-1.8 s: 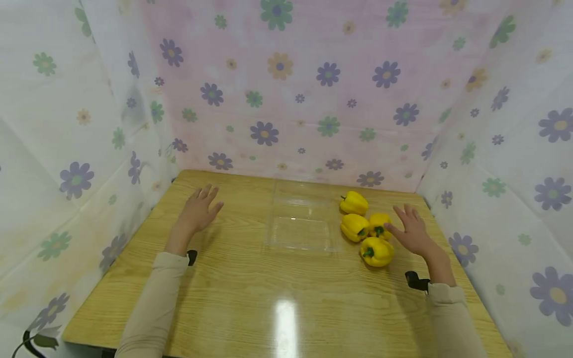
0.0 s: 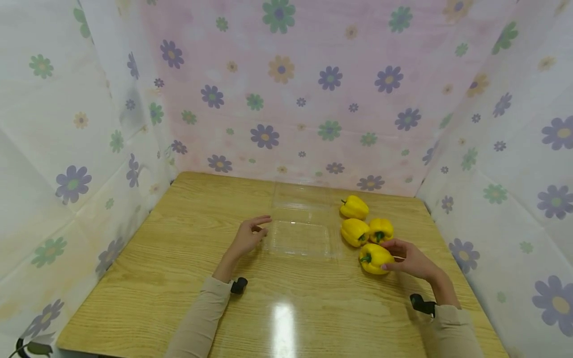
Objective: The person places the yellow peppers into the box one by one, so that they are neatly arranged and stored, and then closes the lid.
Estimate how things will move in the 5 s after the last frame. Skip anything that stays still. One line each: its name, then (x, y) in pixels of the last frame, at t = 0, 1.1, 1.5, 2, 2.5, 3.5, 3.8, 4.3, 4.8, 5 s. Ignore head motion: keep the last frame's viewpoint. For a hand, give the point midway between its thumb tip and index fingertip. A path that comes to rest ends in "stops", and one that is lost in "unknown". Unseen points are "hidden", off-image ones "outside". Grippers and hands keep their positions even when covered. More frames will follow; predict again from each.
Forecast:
yellow bell pepper: (375, 260) (375, 260) (375, 260) (376, 259) (377, 255) (373, 236) (362, 237) (347, 234) (335, 239) (331, 239)
right hand: (388, 258) (384, 257) (384, 257) (383, 257) (383, 251) (380, 233) (371, 235) (356, 233) (344, 240) (340, 239)

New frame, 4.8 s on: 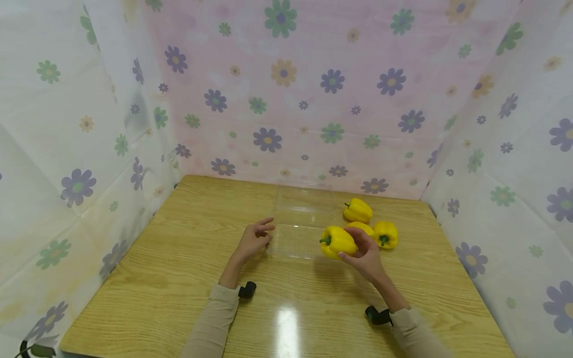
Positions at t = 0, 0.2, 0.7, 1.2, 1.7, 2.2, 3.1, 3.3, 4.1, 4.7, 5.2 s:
yellow bell pepper: (338, 242) (334, 242) (322, 238) (315, 234) (312, 236) (306, 235) (297, 231) (296, 230) (290, 226) stops
right hand: (347, 243) (343, 242) (330, 236) (323, 232) (317, 233) (310, 232) (300, 226) stops

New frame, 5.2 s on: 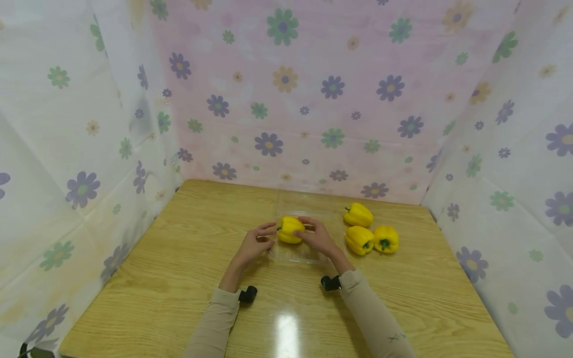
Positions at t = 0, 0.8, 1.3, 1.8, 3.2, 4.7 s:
yellow bell pepper: (360, 241) (360, 241) (360, 241) (359, 240) (360, 244) (360, 255)
right hand: (301, 225) (331, 221) (357, 225) (363, 231) (367, 237) (370, 245)

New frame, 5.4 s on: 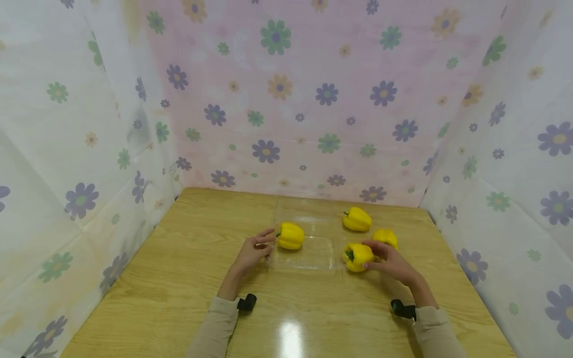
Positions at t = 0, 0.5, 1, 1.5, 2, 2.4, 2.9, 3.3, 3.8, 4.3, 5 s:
yellow bell pepper: (359, 258) (359, 257) (360, 255) (360, 256) (360, 255) (360, 251) (358, 245) (359, 242) (361, 240) (355, 235) (333, 235)
right hand: (368, 255) (369, 256) (367, 252) (366, 253) (368, 253) (368, 249) (365, 243) (366, 241) (370, 238) (365, 234) (342, 234)

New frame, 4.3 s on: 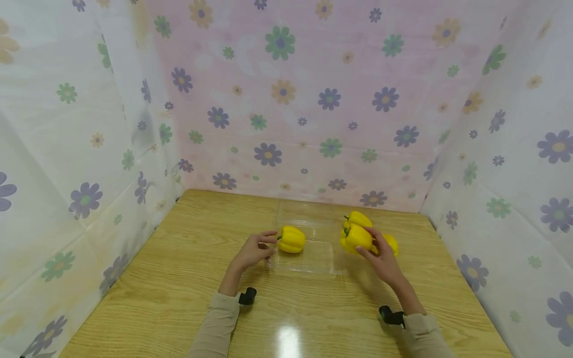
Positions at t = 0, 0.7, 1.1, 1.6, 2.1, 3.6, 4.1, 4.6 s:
yellow bell pepper: (356, 239) (334, 239) (328, 235) (321, 238) stops
right hand: (366, 238) (343, 238) (336, 232) (326, 235) (323, 241) (324, 237) stops

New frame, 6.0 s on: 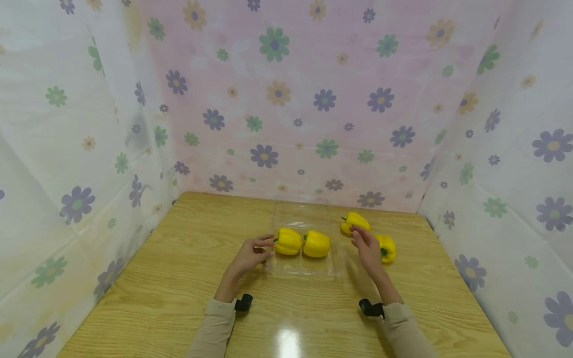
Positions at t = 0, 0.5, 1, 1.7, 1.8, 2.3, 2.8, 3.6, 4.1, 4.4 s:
yellow bell pepper: (386, 249) (386, 249) (381, 249) (374, 252) (373, 252) (370, 252) (368, 252) stops
right hand: (359, 229) (384, 224) (391, 235) (385, 246) (385, 247) (384, 249) (378, 247) (374, 248) (374, 252) (374, 253)

